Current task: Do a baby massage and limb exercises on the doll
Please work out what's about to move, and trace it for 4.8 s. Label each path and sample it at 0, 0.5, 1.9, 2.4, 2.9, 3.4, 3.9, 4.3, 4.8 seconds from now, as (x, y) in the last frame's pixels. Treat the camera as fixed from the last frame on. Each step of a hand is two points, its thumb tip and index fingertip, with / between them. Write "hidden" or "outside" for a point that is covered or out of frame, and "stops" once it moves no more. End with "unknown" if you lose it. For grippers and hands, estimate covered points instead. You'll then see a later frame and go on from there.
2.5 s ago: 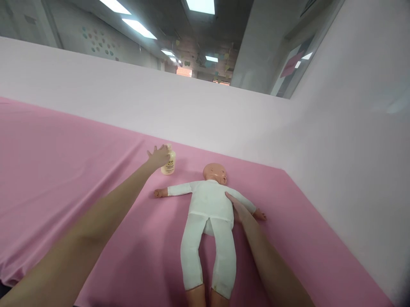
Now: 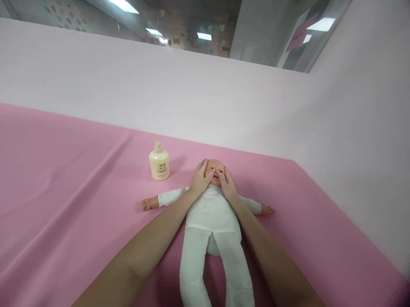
left hand: (212, 168)/(209, 157) (211, 168)/(214, 160) (212, 169)/(213, 160) (213, 170)/(208, 159) (211, 170)/(210, 159) (212, 170)/(215, 163) (212, 170)/(208, 158) (212, 170)/(217, 164) (212, 170)/(207, 158)

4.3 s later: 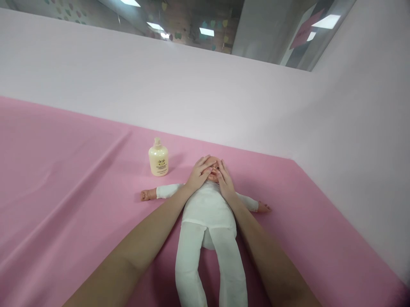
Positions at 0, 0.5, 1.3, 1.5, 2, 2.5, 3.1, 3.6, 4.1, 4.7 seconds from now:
left hand: (211, 167)/(215, 161) (210, 167)/(206, 155) (210, 167)/(216, 160) (210, 167)/(218, 162) (210, 168)/(211, 156) (211, 168)/(210, 155) (210, 168)/(215, 159) (210, 168)/(212, 157) (210, 168)/(207, 155) (210, 168)/(214, 161)

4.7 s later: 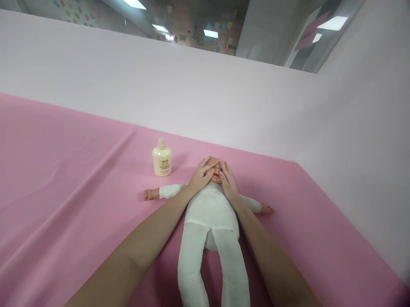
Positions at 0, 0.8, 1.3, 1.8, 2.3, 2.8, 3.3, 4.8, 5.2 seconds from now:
left hand: (213, 169)/(217, 162) (213, 169)/(216, 164) (213, 169)/(216, 165) (212, 169)/(216, 165) (212, 169)/(217, 167) (212, 169)/(217, 163) (213, 168)/(217, 160) (213, 168)/(211, 156) (208, 164)/(210, 157)
right hand: (220, 171)/(219, 159) (220, 171)/(222, 164) (220, 172)/(222, 164) (221, 172)/(218, 168) (221, 172)/(217, 168) (221, 171)/(217, 167) (221, 171)/(220, 161) (220, 170)/(225, 161) (224, 168)/(224, 161)

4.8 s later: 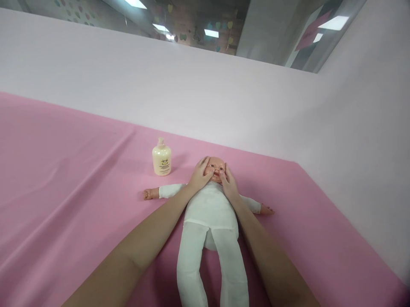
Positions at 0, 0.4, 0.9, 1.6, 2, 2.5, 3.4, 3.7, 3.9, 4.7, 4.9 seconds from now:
left hand: (213, 168)/(210, 156) (208, 164)/(210, 157) (205, 163)/(207, 158) (203, 162)/(207, 158) (207, 164)/(208, 158) (210, 166)/(208, 158) stops

